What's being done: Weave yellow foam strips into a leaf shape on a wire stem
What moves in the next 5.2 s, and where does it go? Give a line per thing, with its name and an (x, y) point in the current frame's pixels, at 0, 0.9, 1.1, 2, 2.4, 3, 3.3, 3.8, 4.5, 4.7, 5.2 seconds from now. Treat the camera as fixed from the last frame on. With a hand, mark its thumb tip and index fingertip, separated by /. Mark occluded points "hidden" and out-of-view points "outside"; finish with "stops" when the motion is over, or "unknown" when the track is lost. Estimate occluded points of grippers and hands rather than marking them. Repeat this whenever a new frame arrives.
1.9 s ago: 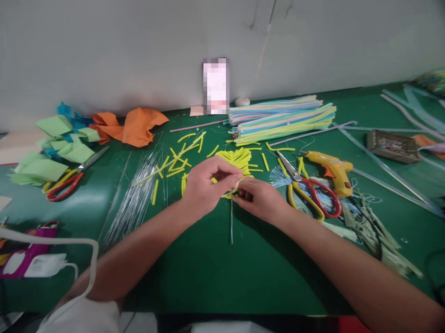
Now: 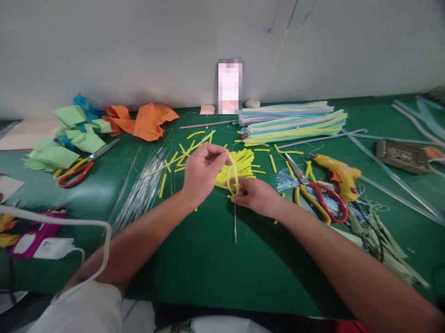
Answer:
yellow woven leaf on wire stem: (236, 167) (241, 163) (243, 162) (241, 166) (239, 161) (239, 165) (240, 165) (242, 164) (242, 159) (243, 159) (239, 154)
long pale yellow strip: (234, 174) (241, 175) (244, 175) (241, 172) (246, 175) (239, 184) (239, 188) (240, 186) (244, 172) stops
left hand: (228, 154)/(226, 155) (240, 160)/(237, 160) (242, 161)/(239, 161) (237, 163)/(235, 151) (247, 183)/(242, 179) (231, 171)/(223, 178) (225, 171)/(215, 177) (222, 172)/(214, 177) (231, 173)/(229, 173) (240, 172)/(241, 178) (236, 169)/(235, 172)
right hand: (235, 199)/(229, 188) (233, 189)/(233, 193) (231, 193)/(229, 193) (233, 189)/(234, 192) (243, 194)/(242, 196) (239, 189)/(238, 188) (244, 192)/(241, 190) (248, 191)/(248, 191) (251, 173)/(250, 175) (250, 175)/(248, 176) (256, 179)/(267, 198)

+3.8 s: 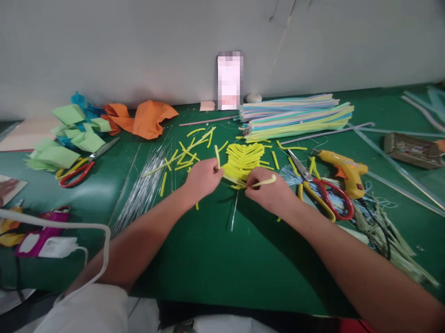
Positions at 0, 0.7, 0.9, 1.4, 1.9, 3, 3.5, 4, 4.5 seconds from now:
yellow woven leaf on wire stem: (243, 161) (243, 156) (244, 156) (240, 151) (247, 133) (249, 135) stops
long pale yellow strip: (242, 184) (246, 170) (246, 171) (247, 169) (244, 175) (248, 172) stops
left hand: (222, 170)/(215, 175) (232, 170)/(230, 170) (242, 169)/(242, 175) (237, 167)/(236, 170) (242, 171)/(242, 177) (245, 177)/(242, 169) (249, 178)/(240, 172) (250, 177)/(245, 172) (249, 178)/(245, 171)
right hand: (250, 189)/(249, 188) (253, 171)/(251, 173) (252, 172)/(249, 174) (257, 177)/(270, 196) (242, 178)/(243, 184) (243, 175)/(244, 179) (247, 172)/(244, 171) (244, 176)/(245, 172) (243, 178)/(246, 179)

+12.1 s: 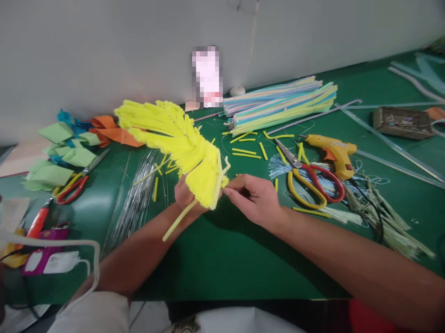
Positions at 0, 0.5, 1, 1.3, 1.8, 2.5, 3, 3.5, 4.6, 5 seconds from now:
yellow woven leaf on wire stem: (177, 143) (178, 143) (192, 139) (195, 139) (197, 138) (229, 120) (249, 111) (224, 129) (220, 131) (224, 131)
long pale yellow strip: (216, 188) (217, 188) (209, 189) (210, 189) (211, 188) (232, 180) (251, 155) (236, 166) stops
right hand: (226, 189)/(228, 195) (227, 190)/(231, 195) (229, 186)/(236, 200) (229, 188)/(243, 201) (229, 187)/(244, 201) (234, 179)/(233, 194) (247, 161)/(249, 177) (233, 172)/(235, 188) (234, 165)/(240, 174) (232, 165)/(234, 172)

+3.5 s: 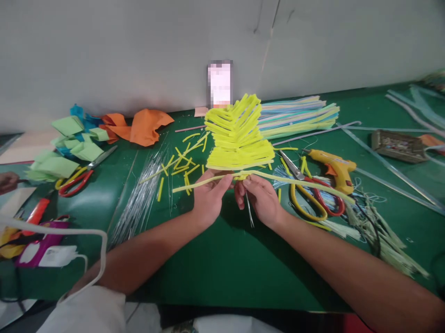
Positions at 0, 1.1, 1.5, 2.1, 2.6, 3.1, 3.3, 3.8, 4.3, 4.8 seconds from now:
yellow woven leaf on wire stem: (237, 137) (232, 139) (236, 140) (251, 134) (250, 134) (254, 134) (256, 132) (261, 132) stops
long pale yellow strip: (245, 173) (241, 173) (241, 172) (248, 168) (249, 170) (251, 168) (253, 168) (256, 169) stops
left hand: (232, 175)/(230, 173) (237, 176)/(235, 176) (232, 172)/(235, 180) (223, 168)/(227, 171) (214, 159)/(213, 163) (220, 155)/(213, 158) (211, 151)/(210, 166) (223, 163)/(218, 158) (223, 160)/(217, 155) (222, 162)/(218, 160)
right hand: (242, 178)/(242, 194) (244, 172)/(248, 181) (242, 172)/(241, 178) (247, 168)/(252, 176) (244, 171)/(246, 178) (245, 171)/(247, 177) (247, 169)/(249, 176) (248, 169)/(248, 173) (246, 172)/(246, 177) (245, 172)/(245, 178)

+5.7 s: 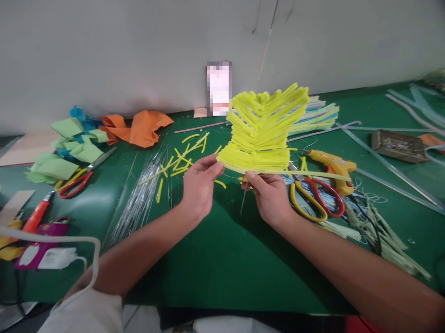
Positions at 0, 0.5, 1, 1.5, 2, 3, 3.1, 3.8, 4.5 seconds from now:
yellow woven leaf on wire stem: (261, 131) (259, 132) (257, 132) (244, 132) (245, 132) (232, 140) (232, 142) (227, 136) (222, 138)
long pale yellow strip: (257, 172) (256, 171) (255, 171) (252, 166) (252, 167) (246, 172) (247, 174) (240, 173) (238, 171)
left hand: (224, 164)/(216, 158) (223, 163)/(218, 162) (224, 164)/(218, 169) (218, 161)/(214, 163) (223, 165)/(219, 162) (238, 175)/(233, 169) (239, 175)/(234, 168) (232, 173)/(231, 166) (234, 173)/(231, 163)
right hand: (245, 173)/(244, 179) (245, 173)/(244, 181) (244, 173)/(244, 178) (253, 168)/(253, 174) (249, 169)/(251, 178) (255, 170)/(254, 176) (254, 171)/(253, 174) (248, 171)/(245, 180) (256, 164)/(255, 177)

